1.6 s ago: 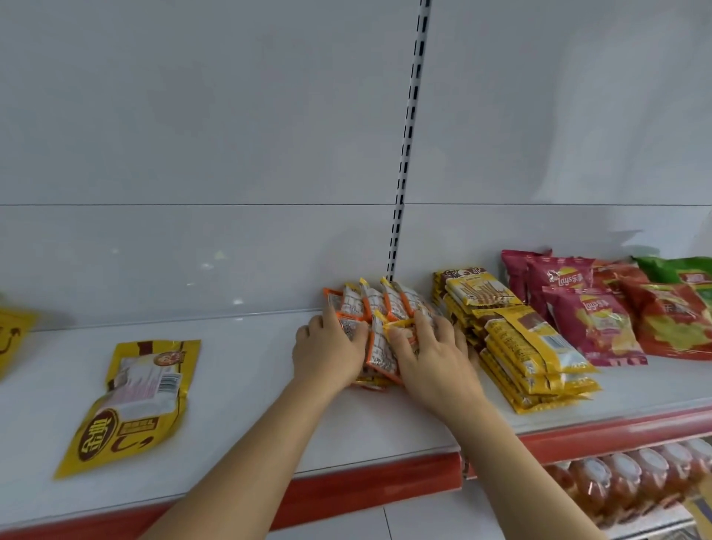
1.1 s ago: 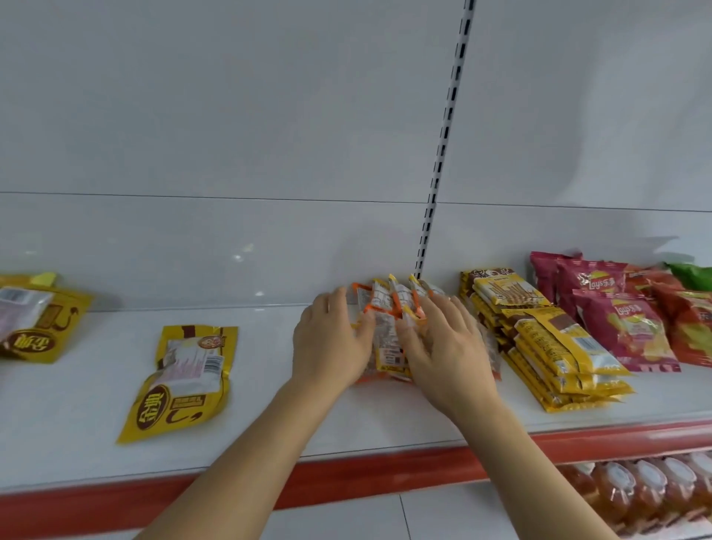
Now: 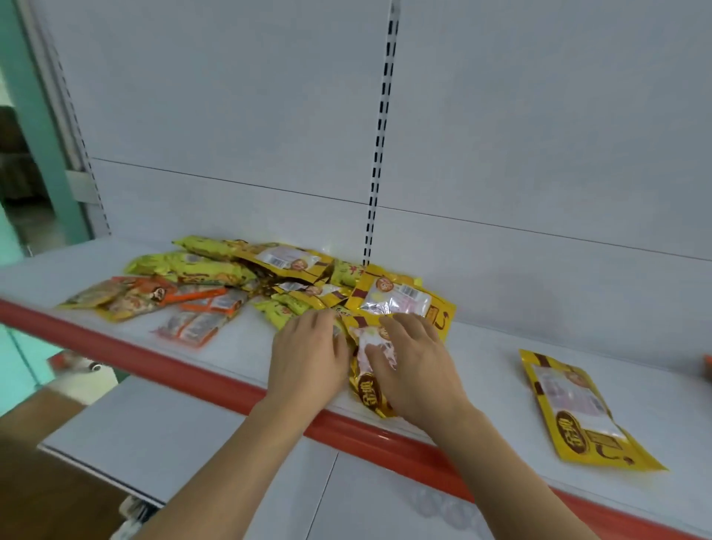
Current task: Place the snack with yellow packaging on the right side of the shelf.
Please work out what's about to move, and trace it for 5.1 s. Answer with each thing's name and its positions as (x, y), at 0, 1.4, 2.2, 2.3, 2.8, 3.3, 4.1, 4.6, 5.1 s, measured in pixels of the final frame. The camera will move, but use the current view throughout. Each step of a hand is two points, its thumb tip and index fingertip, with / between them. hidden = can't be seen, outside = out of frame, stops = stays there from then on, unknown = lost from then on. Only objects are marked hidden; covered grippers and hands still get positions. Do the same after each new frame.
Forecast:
yellow-green snack bar: (278, 313) (253, 311) (288, 313) (284, 313) (256, 314) (291, 310) (267, 308) hidden hidden
yellow-green snack bar: hidden (278, 271) (266, 287) (259, 283) (243, 284) (272, 275) (260, 260) (271, 265) (290, 271)
yellow-green snack bar: hidden (318, 306) (318, 306) (318, 306) (326, 294) (316, 258) (295, 268) (306, 270) (322, 274)
yellow-green snack bar: (354, 275) (354, 275) (354, 275) (354, 275) (354, 275) (354, 275) (354, 275) (359, 230) (343, 250)
left hand: (341, 333)/(334, 313) (274, 300)/(256, 286) (296, 271)/(301, 272) (288, 264)/(293, 267) (274, 258)/(278, 261) (301, 255)/(292, 248) (306, 257)/(294, 248) (310, 252)/(297, 252) (327, 260)/(320, 256)
right hand: (372, 345)/(381, 325) (312, 282)/(308, 288) (314, 289)/(305, 318) (332, 292)/(328, 290) (343, 306)/(348, 292) (315, 261)/(337, 247) (369, 270)/(372, 247) (360, 243)/(375, 227) (339, 248)/(354, 253)

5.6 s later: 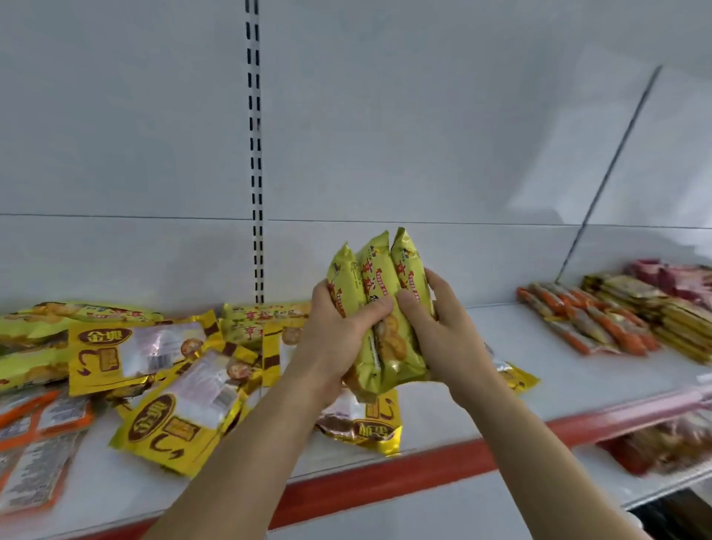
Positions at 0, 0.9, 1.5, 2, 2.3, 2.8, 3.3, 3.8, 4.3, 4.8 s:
yellow-green snack bar: hidden (500, 344) (469, 342) (457, 330) (469, 326) stops
yellow-green snack bar: (350, 317) (502, 317) (479, 318) (479, 325) (491, 321) stops
yellow-green snack bar: (386, 312) (528, 320) (509, 320) (504, 314) (510, 312) (514, 311) (516, 318) stops
yellow-green snack bar: (413, 292) (558, 301) (529, 308) (526, 307) (531, 305) (530, 304) (535, 317) stops
gold snack pouch: (510, 373) (510, 373) (510, 373) (510, 373) (510, 373) (510, 373) (510, 373) (454, 340) (306, 388) (285, 397)
gold snack pouch: (289, 347) (289, 347) (289, 347) (289, 347) (289, 347) (289, 347) (289, 347) (289, 347) (289, 347) (342, 352)
left hand: (390, 299)/(358, 280) (533, 297)/(486, 295) (491, 305)/(449, 282) (473, 308)/(459, 311) (516, 321)/(471, 303) (503, 318)/(476, 295) (446, 346)/(437, 330) (428, 347)/(396, 335) (287, 370)/(275, 364) (259, 376)/(255, 378)
right hand: (401, 288)/(408, 269) (541, 295)/(538, 291) (524, 302)/(518, 286) (506, 313)/(499, 299) (517, 310)/(500, 301) (518, 311)/(501, 300) (485, 352)/(462, 320) (462, 357)/(443, 343) (357, 343)/(342, 317) (322, 367)/(313, 328)

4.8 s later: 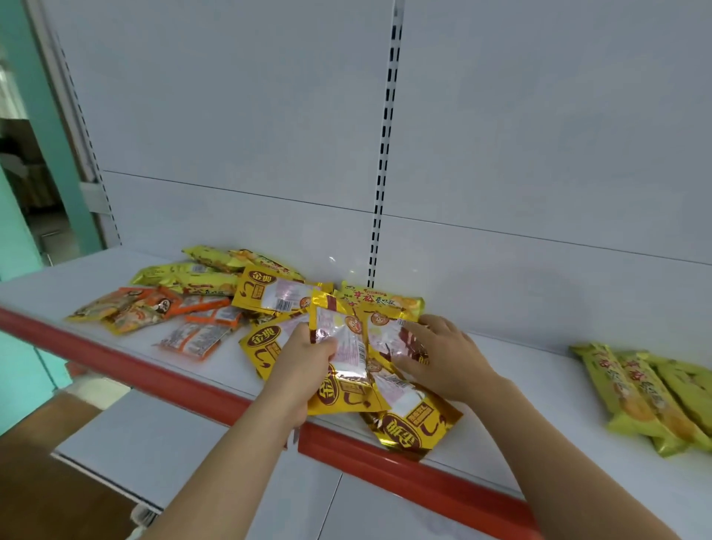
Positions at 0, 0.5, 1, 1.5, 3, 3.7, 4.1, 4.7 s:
gold snack pouch: (342, 356) (343, 346) (321, 319) (307, 339) (223, 310) (200, 307) (201, 313) (201, 289)
gold snack pouch: (395, 336) (421, 296) (331, 343) (321, 352) (232, 326) (214, 323) (215, 327) (217, 305)
gold snack pouch: (406, 410) (406, 410) (407, 373) (408, 337) (237, 307) (225, 307) stops
gold snack pouch: (278, 294) (278, 294) (278, 294) (278, 294) hidden hidden (300, 311) (274, 269)
left hand: (333, 335)/(331, 336) (333, 326)/(324, 313) (347, 310)/(345, 307) (327, 314)/(319, 304) (243, 288)/(250, 275) (218, 291)/(219, 275) (223, 292)/(218, 276) (226, 257)/(228, 246)
right hand: (395, 356)/(404, 321) (429, 319)/(439, 298) (338, 352)/(342, 333) (401, 342)/(423, 315) (250, 325)/(238, 289) (270, 314)/(278, 282) (268, 312)/(284, 290) (247, 268)/(266, 252)

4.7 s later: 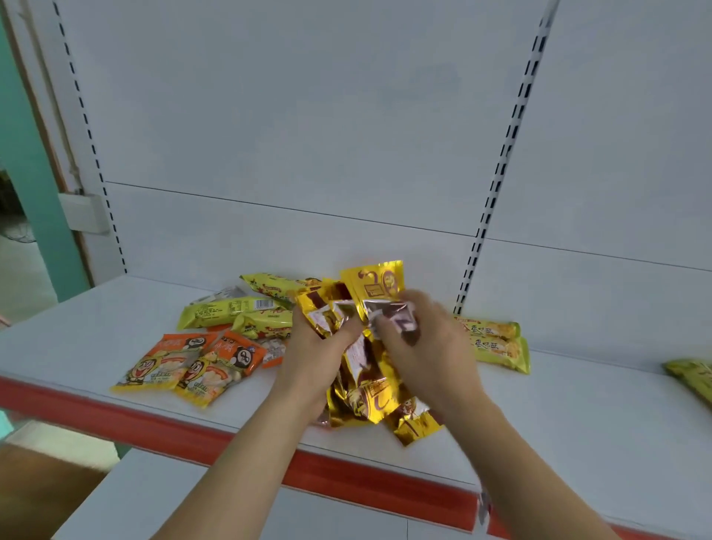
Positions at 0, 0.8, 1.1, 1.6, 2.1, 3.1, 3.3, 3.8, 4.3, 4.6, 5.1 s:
gold snack pouch: (330, 345) (320, 349) (335, 351) (448, 375) (627, 382) (589, 371) stops
gold snack pouch: (350, 362) (336, 367) (349, 370) (463, 380) (648, 389) (616, 381) (618, 383) stops
gold snack pouch: (365, 367) hidden hidden (476, 380) (665, 392) (637, 382) (641, 384) (646, 387) (651, 390) stops
gold snack pouch: (380, 306) (369, 346) (383, 353) (489, 380) (678, 391) (653, 377) (657, 385) (664, 391) (672, 397) stops
gold snack pouch: (414, 421) (411, 376) (442, 315) (514, 380) outside (671, 368) (671, 389) (681, 397) (690, 405) stops
yellow-green snack bar: (495, 350) (495, 350) (495, 350) (495, 350) (495, 350) (495, 350) (495, 350) (495, 350) (495, 350) (457, 324) (392, 340)
yellow-green snack bar: (487, 328) (487, 328) (487, 328) (487, 328) (487, 328) (487, 328) (487, 328) (487, 328) (487, 328) (487, 328) (452, 329)
left hand: (367, 305)/(336, 284) (359, 330)/(322, 296) (385, 327)/(346, 290) (448, 310)/(433, 274) (676, 348)/(612, 320) (604, 351)/(559, 311) (604, 345)/(557, 313) (575, 345)/(547, 318) (467, 350)/(457, 335) (469, 313)/(456, 342) (403, 312)/(392, 309)
right hand: (383, 314)/(394, 292) (409, 385)/(412, 353) (440, 326)/(457, 299) (496, 373)/(522, 332) (687, 375)/(699, 346) (645, 375)/(639, 345) (648, 381)/(644, 349) (629, 368)/(615, 340) (493, 362)/(486, 332) (468, 359)/(478, 355) (472, 342)/(469, 321)

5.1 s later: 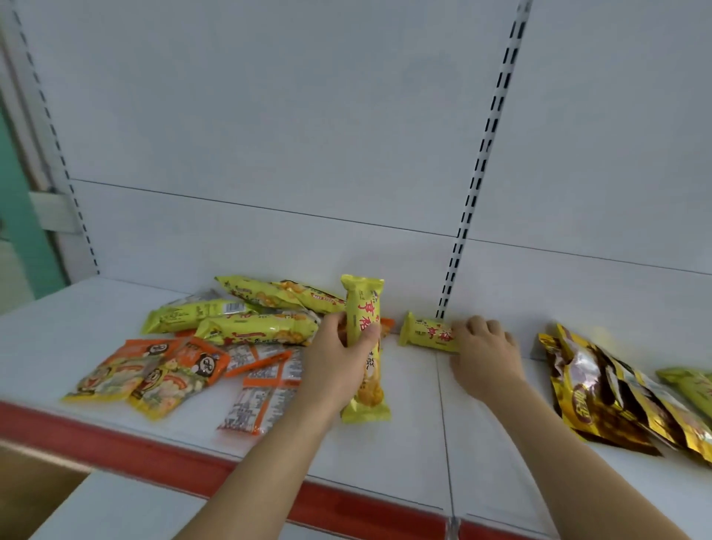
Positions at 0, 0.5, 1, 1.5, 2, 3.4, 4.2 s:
yellow-green snack bar: (364, 349) (324, 325) (180, 319) (162, 315) (288, 337) outside outside
yellow-green snack bar: (436, 334) (359, 328) (192, 314) (172, 308) (311, 341) outside outside
yellow-green snack bar: (258, 292) (258, 292) (253, 276) (248, 256) (363, 325) outside outside
left hand: (377, 318)/(366, 314) (333, 293)/(322, 279) (207, 278)/(212, 283) (179, 278)/(178, 276) (326, 302)/(325, 290) outside outside
right hand: (456, 349)/(455, 326) (346, 322)/(361, 320) (272, 291)/(281, 269) (235, 274)/(250, 270) (333, 335)/(352, 320) outside outside

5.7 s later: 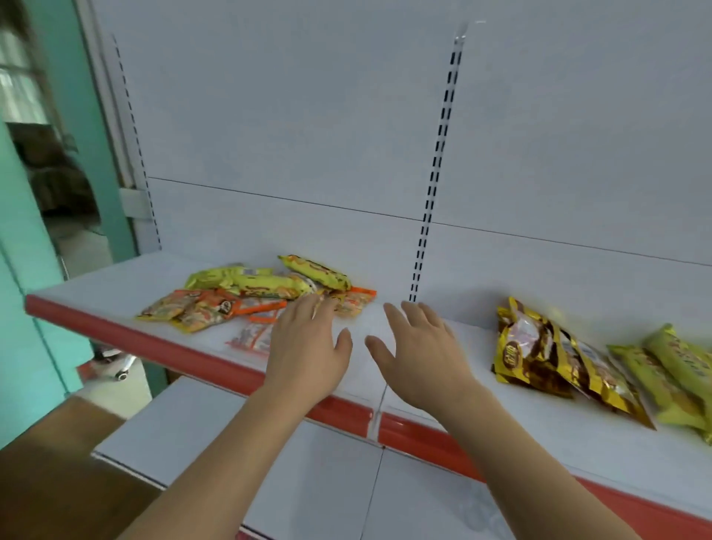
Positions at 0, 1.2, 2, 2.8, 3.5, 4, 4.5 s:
yellow-green snack bar: (267, 286) (227, 245) (219, 264) (240, 262) (270, 267) (410, 318) (658, 382)
yellow-green snack bar: (222, 276) hidden (210, 221) (215, 250) (243, 252) (398, 322) (704, 403)
yellow-green snack bar: (315, 272) (315, 272) (315, 272) (304, 265) (274, 235) (443, 312) outside
left hand: (345, 326)/(331, 296) (210, 222)/(214, 239) (198, 225)/(194, 215) (238, 233)/(239, 216) (272, 229)/(279, 212) (427, 285)/(434, 262) outside/(656, 303)
right hand: (369, 332)/(387, 297) (205, 256)/(216, 241) (216, 238)/(236, 222) (314, 278)/(318, 253) (264, 245)/(281, 225) (433, 322)/(457, 295) outside

